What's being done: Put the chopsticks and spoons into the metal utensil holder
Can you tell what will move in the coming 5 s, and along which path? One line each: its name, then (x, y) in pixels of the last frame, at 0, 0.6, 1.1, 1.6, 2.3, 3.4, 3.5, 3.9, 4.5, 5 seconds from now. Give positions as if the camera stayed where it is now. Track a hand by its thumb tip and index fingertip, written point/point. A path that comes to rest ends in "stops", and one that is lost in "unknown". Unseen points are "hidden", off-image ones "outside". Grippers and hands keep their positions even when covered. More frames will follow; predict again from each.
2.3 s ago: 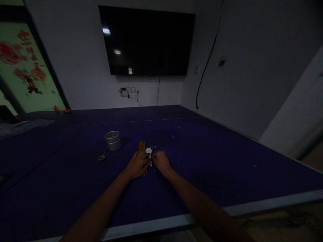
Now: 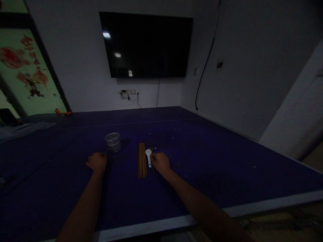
metal utensil holder: (114, 143) (114, 143) (114, 143) (114, 143) (114, 143) (114, 143) (114, 143) (114, 143) (113, 141) (129, 140)
metal spoon: (105, 153) (114, 136) (146, 151) (144, 153) (159, 150) (158, 152) (158, 152) (157, 152) (158, 157) (158, 157)
left hand: (105, 156)/(103, 157) (113, 144)/(112, 142) (139, 155)/(142, 155) (140, 155)/(143, 154) (139, 154)/(141, 153) (139, 154)/(141, 155) (139, 154)/(141, 155) (130, 149)/(131, 145) (115, 147)/(113, 138) (131, 149)/(133, 147)
right hand: (151, 156)/(151, 159) (152, 153)/(150, 148) (150, 152)/(147, 150) (148, 155)/(147, 156) (165, 153)/(162, 154) (161, 154)/(160, 157) (161, 155)/(159, 157) (158, 153)/(158, 153) (153, 154)/(152, 155) (150, 153)/(153, 141)

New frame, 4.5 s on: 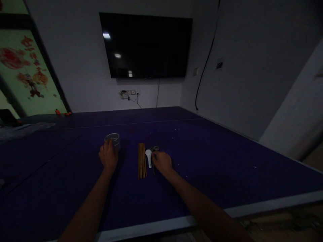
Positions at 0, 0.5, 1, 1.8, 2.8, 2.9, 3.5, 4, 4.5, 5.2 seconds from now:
metal utensil holder: (113, 142) (130, 141) (160, 141) (171, 141) stops
left hand: (115, 147)/(113, 138) (131, 149)/(133, 148) (146, 156)/(146, 148) (141, 157)/(137, 164) (141, 159)/(137, 164) (141, 158)/(137, 164) (142, 160)/(138, 165) (142, 160)/(138, 165) (142, 160)/(138, 165) (139, 160)/(135, 164)
right hand: (153, 155)/(152, 156) (150, 154)/(153, 141) (156, 147)/(166, 137) (166, 146)/(179, 138) (167, 140)/(185, 133) (166, 141)/(171, 133) (149, 158)/(152, 161) stops

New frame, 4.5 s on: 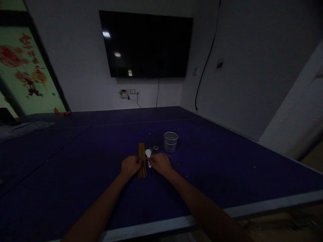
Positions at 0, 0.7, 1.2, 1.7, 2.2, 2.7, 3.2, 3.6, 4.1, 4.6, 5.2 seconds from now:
pair of wooden chopsticks: (139, 160) (136, 160) (136, 160) (136, 160) (135, 160) (135, 160) (135, 160) (135, 160) (153, 148) (174, 143) (184, 136)
left hand: (142, 160)/(138, 165) (138, 160)/(134, 163) (138, 160)/(134, 164) (138, 160)/(134, 164) (137, 160)/(134, 164) (137, 160)/(134, 163) (137, 161)/(134, 163) (137, 161)/(134, 164) (145, 162)/(143, 162) stops
right hand: (147, 159)/(151, 162) (147, 159)/(151, 162) (147, 159)/(151, 162) (147, 159)/(150, 163) (147, 159)/(151, 163) (147, 159)/(151, 163) (147, 159)/(151, 163) (147, 159)/(151, 163) (151, 149)/(149, 148) (176, 141)/(169, 142) (183, 134)/(180, 135)

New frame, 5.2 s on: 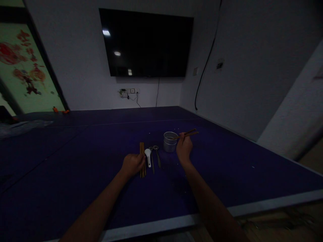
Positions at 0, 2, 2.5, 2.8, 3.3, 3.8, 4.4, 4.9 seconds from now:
left hand: (144, 158)/(141, 160) (145, 159)/(141, 161) (144, 159)/(140, 164) (141, 160)/(138, 165) (142, 160)/(138, 165) (142, 161)/(138, 166) (141, 162)/(137, 165) (140, 161)/(135, 164)

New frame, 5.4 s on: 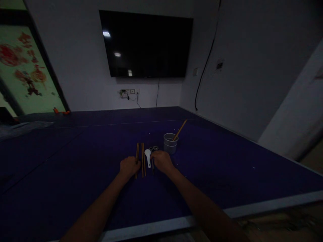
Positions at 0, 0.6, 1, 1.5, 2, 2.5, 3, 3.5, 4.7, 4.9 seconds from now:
pair of wooden chopsticks: (137, 160) (137, 160) (137, 160) (136, 160) (136, 159) (153, 146) (181, 141) (184, 133) (176, 132) (178, 132)
left hand: (139, 162)/(135, 165) (139, 163)/(136, 164) (139, 163)/(136, 164) (138, 163)/(135, 165) (138, 162)/(135, 164) (146, 161)/(143, 162) (147, 159)/(141, 160) stops
right hand: (155, 158)/(150, 160) (155, 158)/(150, 160) (155, 158)/(150, 160) (155, 158)/(150, 160) (155, 158)/(150, 160) (151, 152)/(148, 148) (180, 139)/(174, 141) (182, 132)/(180, 136) (177, 136)/(182, 133) (178, 136)/(180, 136)

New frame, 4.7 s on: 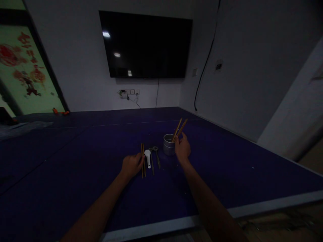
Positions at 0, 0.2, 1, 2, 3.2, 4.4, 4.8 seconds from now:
pair of wooden chopsticks: (143, 160) (143, 160) (143, 160) (142, 159) (139, 152) (185, 127) (180, 130)
left hand: (144, 158)/(140, 160) (144, 158)/(141, 160) (145, 159)/(142, 160) (146, 164)/(141, 167) (140, 159)/(138, 163) (147, 159)/(144, 159) (146, 159)/(144, 159)
right hand: (177, 136)/(182, 133) (178, 137)/(180, 136) (178, 137)/(176, 135) (181, 136)/(179, 134) (152, 152)/(150, 149) (181, 129)/(179, 133) (177, 132)/(177, 134)

